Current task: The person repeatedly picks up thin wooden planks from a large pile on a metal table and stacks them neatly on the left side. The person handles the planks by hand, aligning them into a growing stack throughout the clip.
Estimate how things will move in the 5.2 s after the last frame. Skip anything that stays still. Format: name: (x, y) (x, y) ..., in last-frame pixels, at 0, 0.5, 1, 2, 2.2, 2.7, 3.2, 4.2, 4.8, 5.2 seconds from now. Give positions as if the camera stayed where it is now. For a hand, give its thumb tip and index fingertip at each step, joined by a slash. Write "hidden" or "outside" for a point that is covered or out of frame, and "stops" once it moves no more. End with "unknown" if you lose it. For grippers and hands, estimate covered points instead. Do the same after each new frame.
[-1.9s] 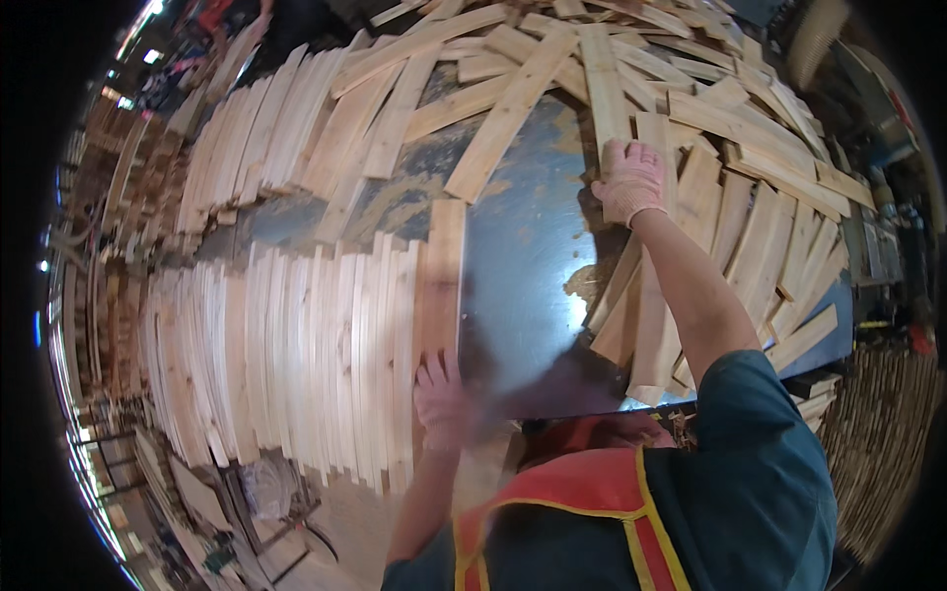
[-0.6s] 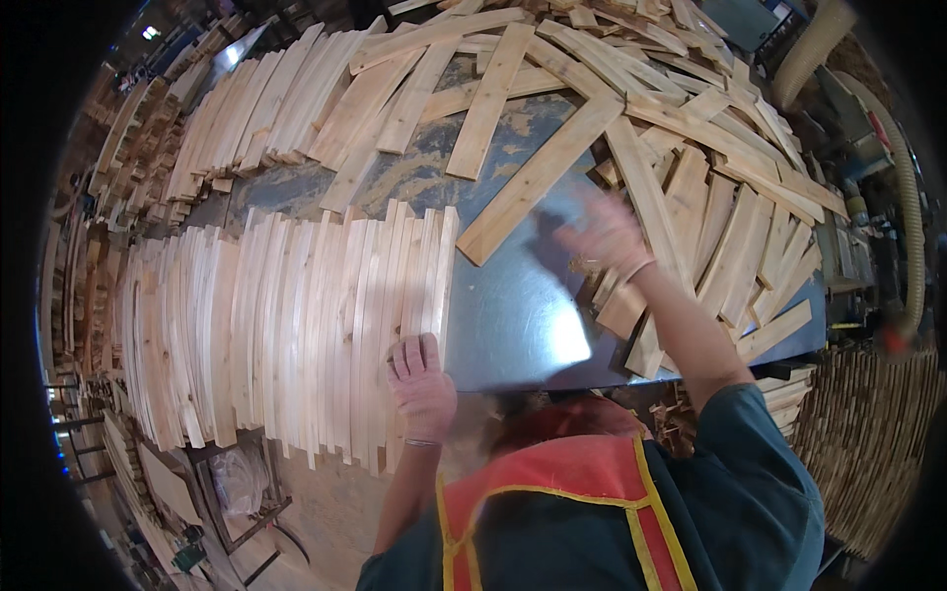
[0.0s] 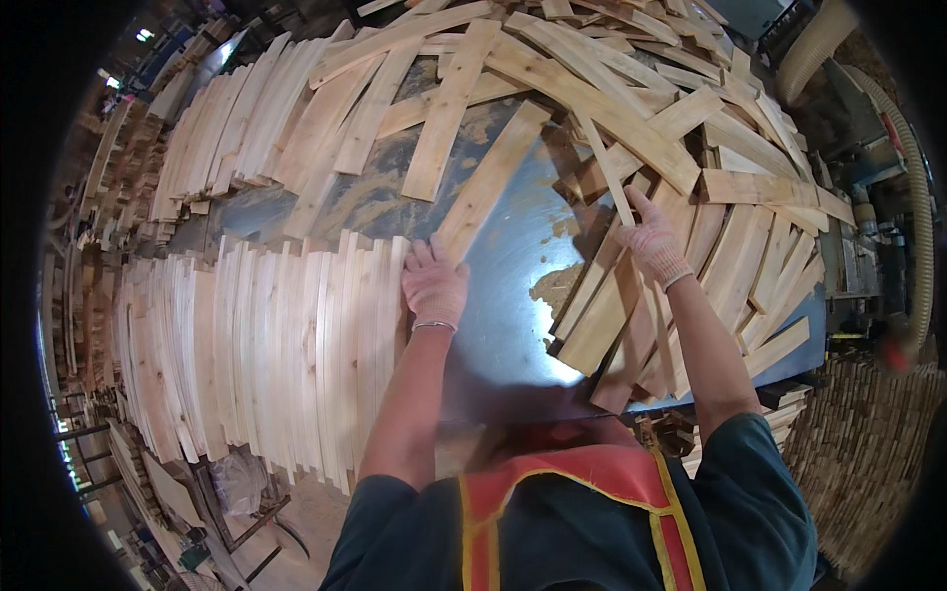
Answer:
pale wooden plank: (491, 180) (432, 343) (400, 337) (406, 333) (406, 333) hidden hidden hidden hidden hidden
pale wooden plank: (616, 192) (461, 333) (410, 341) (420, 333) (420, 333) hidden hidden hidden hidden hidden
thin wooden plank: hidden hidden hidden (616, 299) (497, 334) (435, 323) (435, 323) hidden hidden hidden
long wooden plank: hidden hidden hidden (485, 196) (485, 196) (485, 196) (456, 205) (436, 329) (436, 329) hidden
thin wooden plank: hidden hidden hidden hidden hidden hidden hidden (665, 292) (468, 344) (445, 316)
tan wooden plank: hidden hidden hidden hidden hidden hidden hidden hidden (565, 181) (539, 162)
left hand: (467, 269)/(434, 237) (455, 432)/(443, 413) (423, 404)/(395, 381) (412, 421)/(392, 396) (427, 413)/(404, 380) (429, 412)/(418, 381) (427, 410)/(416, 379) (337, 400)/(328, 402) (346, 397)/(316, 372) (450, 415)/(438, 380)
right hand: (618, 229)/(622, 190) (457, 344)/(468, 318) (390, 234)/(399, 202) (599, 288)/(627, 244) (485, 334)/(515, 293) (607, 162)/(620, 111) (542, 242)/(555, 198) (653, 237)/(689, 218) (458, 357)/(474, 317) (548, 208)/(570, 178)

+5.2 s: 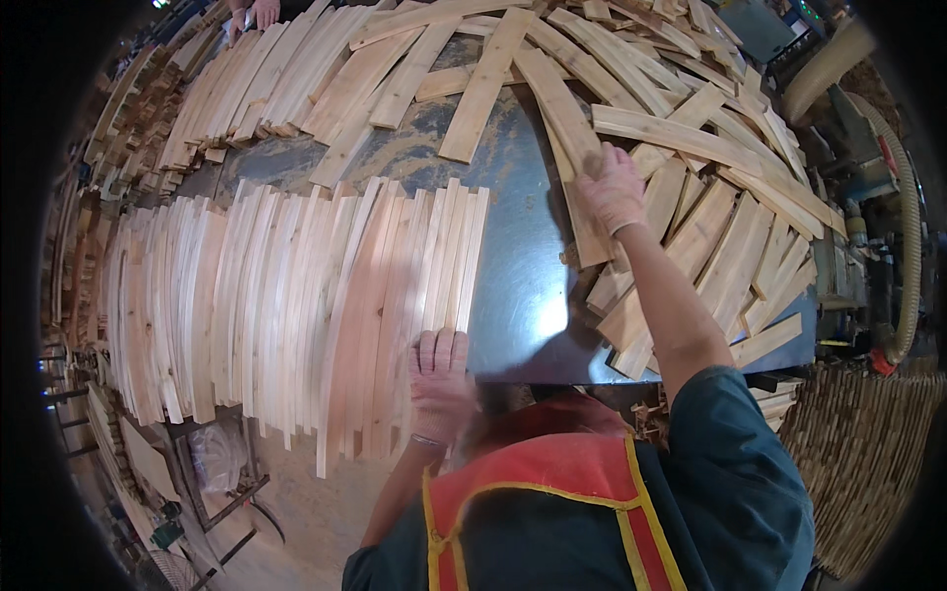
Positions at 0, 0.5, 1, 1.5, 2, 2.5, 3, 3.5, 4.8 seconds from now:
tan wooden plank: (574, 136) (495, 178) (535, 172) (434, 300) (373, 309) hidden hidden hidden hidden
few wide wooden planks: hidden hidden hidden hidden hidden (662, 229) (586, 224) (345, 342) (760, 353)
left hand: (469, 375)/(462, 335) (463, 370)/(460, 334) (469, 380)/(455, 338) (420, 416)/(374, 338) (367, 380)/(315, 348) (336, 384)/(304, 344) (333, 375)/(309, 343) (337, 361)/(316, 329) (569, 285)/(555, 239)
right hand: (577, 179)/(599, 155) (507, 233)/(529, 186) (547, 239)/(552, 201) (571, 208)/(564, 174) (659, 222)/(664, 175) (665, 348)/(677, 317) (617, 293)/(634, 240) (368, 342)/(326, 320) (742, 386)/(762, 375)

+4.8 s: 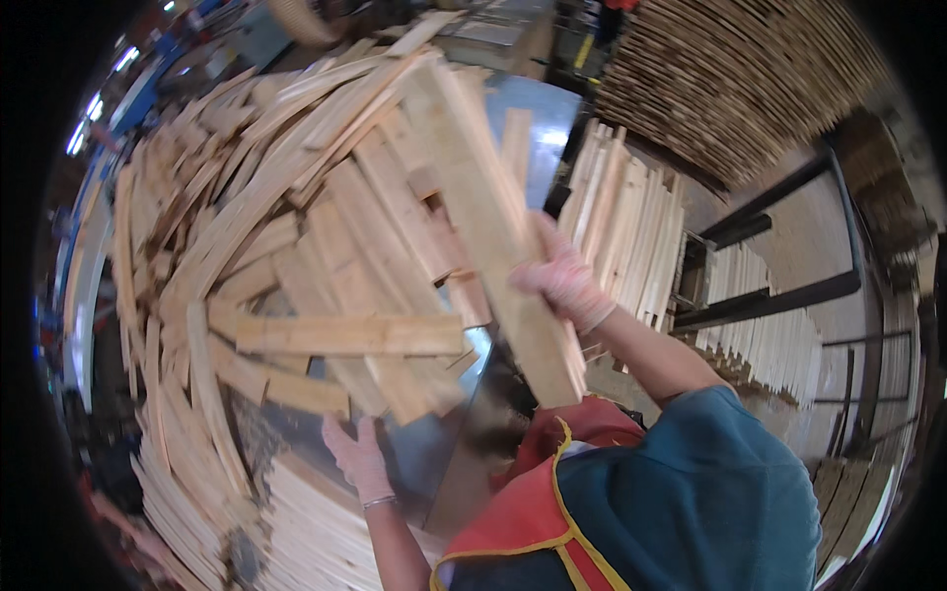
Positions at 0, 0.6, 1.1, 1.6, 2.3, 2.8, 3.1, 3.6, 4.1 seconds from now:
few wide wooden planks: (491, 229) (683, 233) hidden hidden hidden hidden hidden hidden hidden
tan wooden plank: (349, 335) (366, 368) (326, 388) (388, 466) (391, 508) hidden hidden hidden hidden
light wooden slat: hidden hidden hidden hidden hidden (361, 538) (262, 563) outside outside
left hand: (362, 422)/(324, 415) (304, 326)/(279, 344) (303, 378)/(307, 364) (378, 489)/(354, 486) outside (377, 534)/(365, 541) (271, 568)/(276, 565) outside outside
right hand: (514, 278)/(531, 219) (671, 241)/(693, 240) (651, 190)/(652, 178) (381, 477)/(375, 453) (317, 490)/(296, 470) (284, 505)/(274, 506) (306, 449)/(289, 421) (373, 487)/(358, 451) (374, 470)/(367, 431)

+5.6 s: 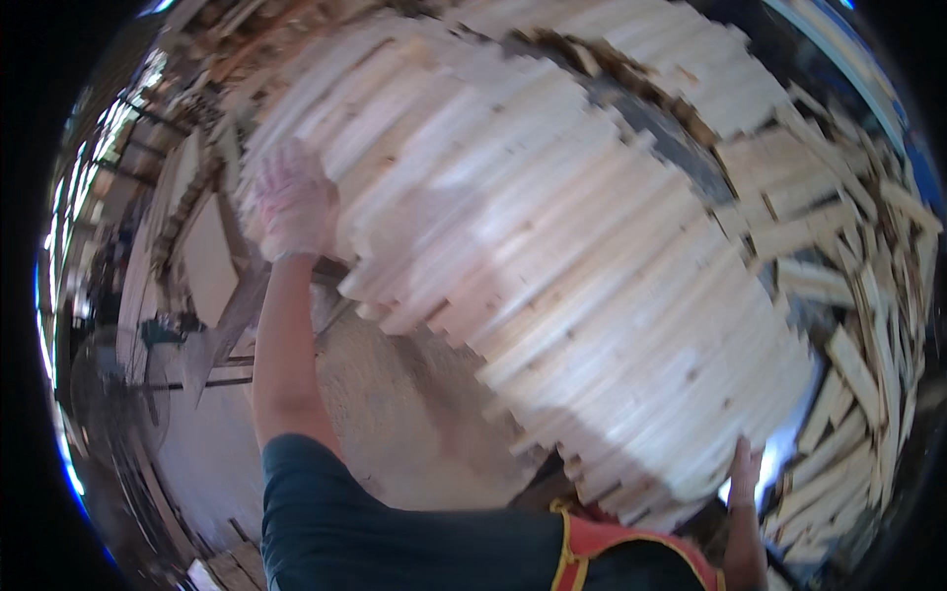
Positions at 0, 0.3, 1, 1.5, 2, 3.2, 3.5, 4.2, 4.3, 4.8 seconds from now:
bundle of wooden planks: (666, 377) (666, 377) (706, 414) (755, 406) (815, 422) (680, 389) (705, 404) (741, 316) (752, 265) (689, 49)
left hand: (325, 173)/(301, 142) (433, 355)/(393, 332) (680, 428)/(649, 407) (760, 431)/(727, 377) (768, 447)/(790, 365) (517, 416)/(523, 411) (598, 455)/(601, 428) (701, 404)/(664, 301) (713, 332)/(678, 236) (627, 29)/(624, 34)
right hand: (743, 441)/(751, 437) (727, 428)/(747, 417) (778, 420)/(776, 406) (821, 428)/(818, 410) (836, 477)/(849, 458) (735, 446)/(744, 421) (767, 435)/(770, 416) (799, 362)/(792, 339) (816, 311)/(808, 289) (762, 48)/(755, 47)

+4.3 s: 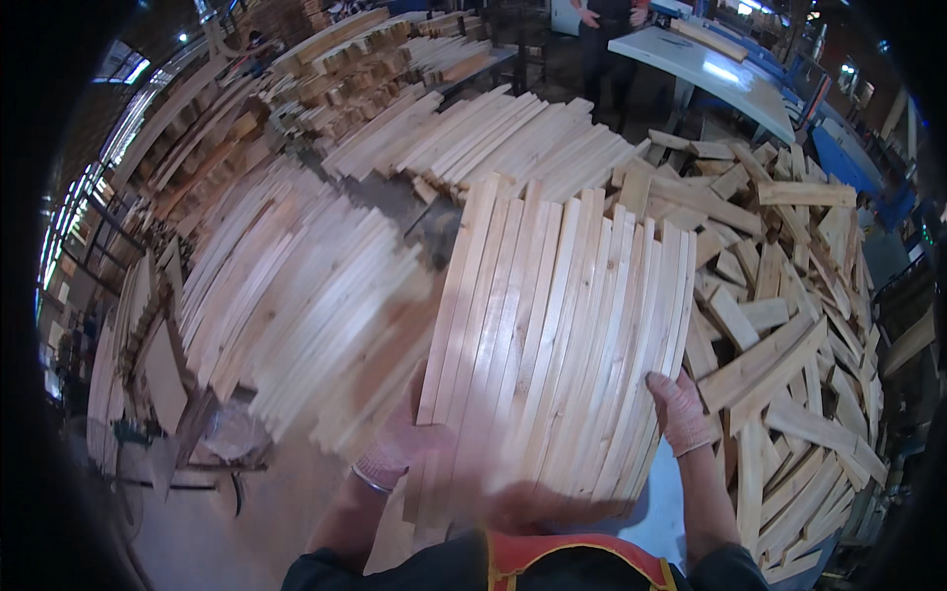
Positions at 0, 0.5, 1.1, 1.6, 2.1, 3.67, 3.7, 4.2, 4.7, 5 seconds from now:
bundle of wooden planks: (555, 355) (509, 151) stops
pale wooden plank: hidden hidden (615, 249) (618, 249) (552, 378) hidden hidden hidden hidden hidden
long tan wooden plank: hidden hidden (659, 313) (659, 313) (651, 286) hidden hidden hidden hidden hidden
pinkish wooden plank: hidden hidden (736, 355) (736, 355) (736, 355) (746, 359) (748, 362) (561, 430) (488, 427) (488, 427)
pale wooden plank: hidden hidden hidden (757, 367) (757, 367) (767, 365) (769, 367) (606, 443) (515, 434) (515, 434)
left hand: (459, 433)/(449, 353) (444, 154)/(449, 157) (548, 267)/(543, 225) (593, 324)/(578, 298) (514, 463)/(511, 439) (684, 433)/(690, 415) (683, 435)/(692, 414) (478, 521)/(479, 491) (481, 498)/(473, 456) (549, 525)/(556, 484)
right hand: (655, 375)/(654, 351) (581, 120)/(580, 120) (696, 279)/(600, 223) (789, 577)/(766, 581) (637, 381)/(655, 347) (726, 394)/(741, 383) (727, 399)/(737, 384) (550, 499)/(575, 463) (553, 485)/(574, 463) (688, 522)/(715, 501)

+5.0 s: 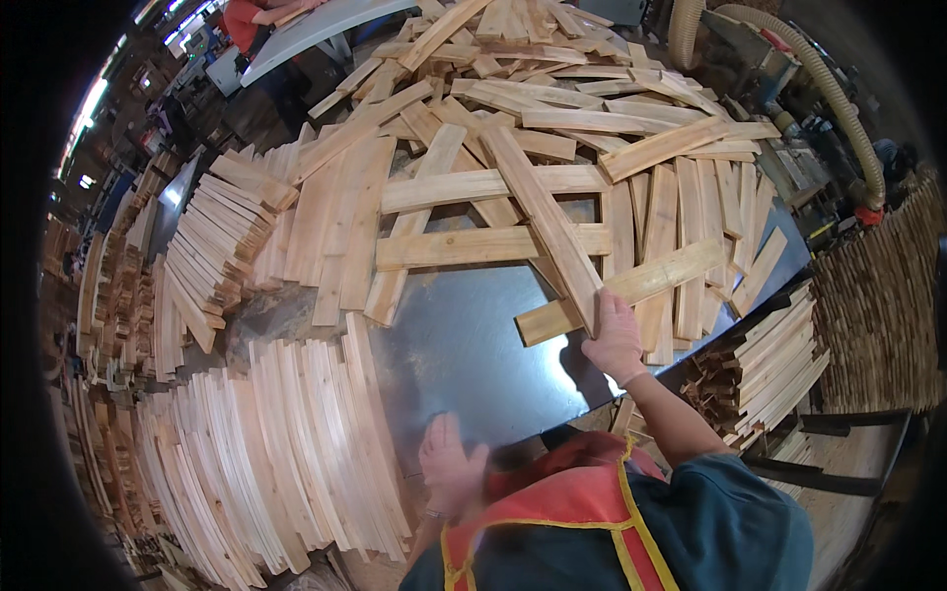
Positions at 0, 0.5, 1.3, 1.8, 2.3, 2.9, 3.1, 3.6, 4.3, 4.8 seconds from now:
long pinkish wooden plank: (547, 222) (546, 113) hidden hidden hidden hidden hidden hidden hidden hidden
yellowish wooden plank: (491, 245) (491, 245) (395, 295) (380, 398) hidden hidden hidden hidden hidden hidden
yellow-green wooden plank: (629, 291) (629, 291) (629, 291) (629, 292) (460, 175) (533, 267) (499, 347) (483, 378) (484, 377) (387, 369)
pale grained wooden plank: (413, 222) (413, 222) (413, 222) (413, 222) (413, 212) (419, 332) (382, 402) (393, 448) (377, 424) (275, 453)
yellow knotted wooden plank: hidden hidden hidden hidden hidden hidden hidden hidden (401, 424) (362, 420)
left hand: (481, 448)/(449, 416) (511, 422)/(484, 391) (475, 420)/(446, 397) (402, 449)/(371, 424) (419, 297)/(384, 277) (462, 398)/(468, 377) (442, 450)/(446, 427) (456, 497)/(435, 470) (427, 473)/(416, 451) (359, 479)/(352, 443)
right hand: (589, 339)/(595, 301) (569, 210)/(564, 170) (479, 354)/(469, 310) (622, 315)/(614, 275) (498, 202)/(486, 161) (531, 277)/(524, 268) (491, 339)/(489, 329) (475, 368)/(485, 365) (473, 368)/(480, 364) (410, 421)/(412, 421)

